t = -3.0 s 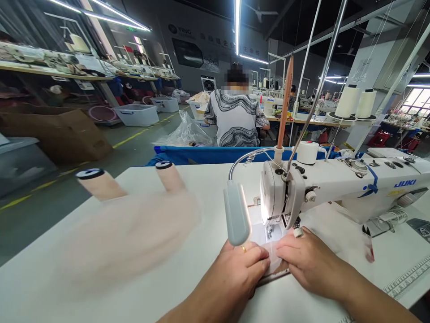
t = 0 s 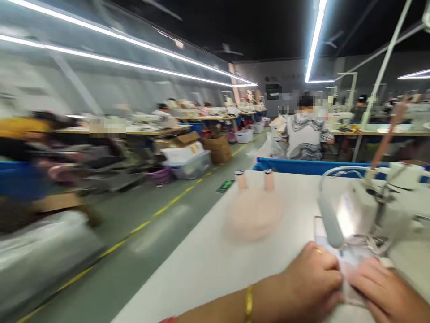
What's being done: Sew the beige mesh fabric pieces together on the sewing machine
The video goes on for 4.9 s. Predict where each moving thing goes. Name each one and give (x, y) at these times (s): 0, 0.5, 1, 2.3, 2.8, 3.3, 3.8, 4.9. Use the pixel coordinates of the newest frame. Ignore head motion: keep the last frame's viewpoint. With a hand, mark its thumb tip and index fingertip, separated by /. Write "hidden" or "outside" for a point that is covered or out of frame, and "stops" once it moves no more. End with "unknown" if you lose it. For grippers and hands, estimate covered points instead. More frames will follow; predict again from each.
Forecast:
sheer beige mesh fabric piece: (349, 278) (348, 274) (350, 274) (348, 271) (347, 262) (348, 284) (349, 286) (338, 287)
left hand: (344, 301)/(335, 293) (338, 275)/(349, 282) (335, 264)/(342, 277) (332, 275)/(344, 271) (336, 259)/(336, 274) (334, 286)/(330, 307) (357, 295)/(329, 286) (354, 290)/(334, 278)

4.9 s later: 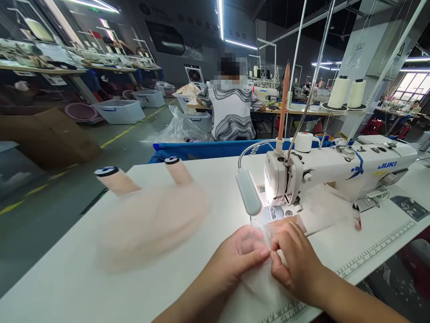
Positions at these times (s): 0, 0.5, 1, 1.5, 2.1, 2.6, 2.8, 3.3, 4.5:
sheer beige mesh fabric piece: (265, 251) (266, 264) (262, 262) (249, 259) (255, 266) (258, 256) (260, 249) (264, 250) (273, 233)
left hand: (275, 247)/(263, 246) (277, 263)/(264, 261) (267, 244)/(260, 253) (251, 230)/(243, 250) (268, 257)/(254, 269) (260, 246)/(263, 253) (235, 232)/(246, 230) (247, 231)/(247, 219) (264, 233)/(271, 235)
right hand: (279, 251)/(276, 257) (284, 260)/(285, 266) (272, 274)/(269, 269) (276, 287)/(271, 286) (256, 268)/(248, 241) (243, 311)/(257, 241) (265, 247)/(260, 235) (285, 245)/(277, 231) (287, 232)/(271, 237)

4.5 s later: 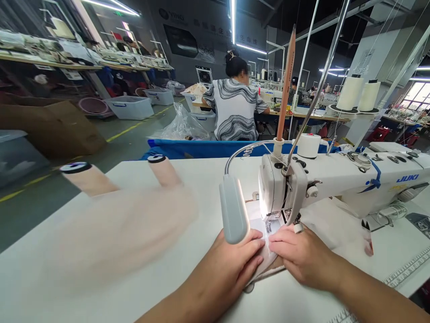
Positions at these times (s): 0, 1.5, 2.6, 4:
sheer beige mesh fabric piece: (267, 253) (269, 240) (271, 250) (269, 241)
left hand: (256, 253)/(265, 256) (253, 248)/(263, 241) (256, 258)/(270, 260) (259, 241)/(268, 250)
right hand: (285, 252)/(265, 258) (293, 240)/(282, 244) (286, 252)/(277, 261) (291, 247)/(281, 256)

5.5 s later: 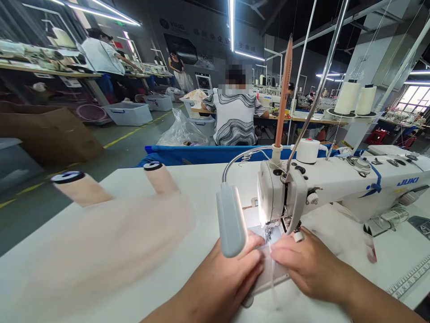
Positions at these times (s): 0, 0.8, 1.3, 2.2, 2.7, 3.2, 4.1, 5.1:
sheer beige mesh fabric piece: (270, 263) (268, 247) (268, 244) (266, 242) (265, 244) (265, 249) (273, 267) (273, 269)
left hand: (254, 262)/(259, 273) (265, 254)/(260, 254) (261, 241)/(258, 254) (257, 240)/(253, 253) (254, 242)/(255, 255) (256, 244)/(260, 254) (257, 266)/(268, 273) (256, 265)/(273, 262)
right hand: (291, 259)/(283, 271) (282, 243)/(278, 256) (278, 245)/(263, 254) (276, 245)/(260, 252) (279, 244)/(262, 251) (280, 247)/(270, 258) (271, 299)/(287, 279) (293, 265)/(287, 277)

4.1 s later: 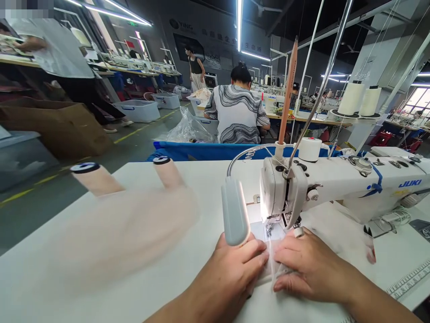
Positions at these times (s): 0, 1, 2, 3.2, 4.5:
left hand: (256, 260)/(267, 267) (256, 259)/(272, 257) (258, 256)/(267, 268) (255, 265)/(265, 279) (254, 250)/(266, 255)
right hand: (269, 292)/(285, 274) (291, 262)/(286, 272) (283, 262)/(281, 270) (286, 266)/(282, 274) (277, 260)/(274, 269)

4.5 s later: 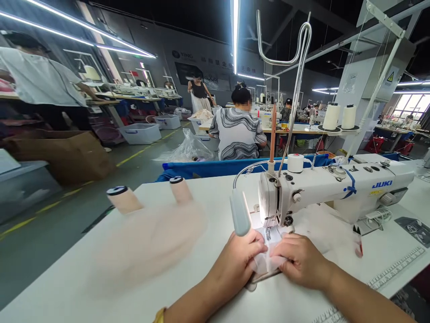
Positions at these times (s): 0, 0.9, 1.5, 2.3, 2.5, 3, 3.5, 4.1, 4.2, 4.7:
sheer beige mesh fabric piece: (268, 257) (268, 279) (265, 280) (255, 279) (252, 273) (253, 277) (256, 273) stops
left hand: (256, 253)/(267, 257) (270, 264)/(259, 288) (267, 264)/(259, 286) (259, 260)/(248, 286) (260, 260)/(249, 282) (263, 266)/(258, 280) (264, 266)/(260, 279) (263, 265)/(265, 267) (264, 266)/(266, 269) (264, 270)/(263, 280)
right hand: (276, 257)/(273, 267) (277, 282)/(279, 278) (281, 267)/(287, 280) (270, 296)/(271, 287) (274, 281)/(275, 276) (269, 270)/(271, 278) (265, 271)/(268, 274) (268, 270)/(269, 272) (268, 269)/(267, 269) (265, 277)/(266, 266)

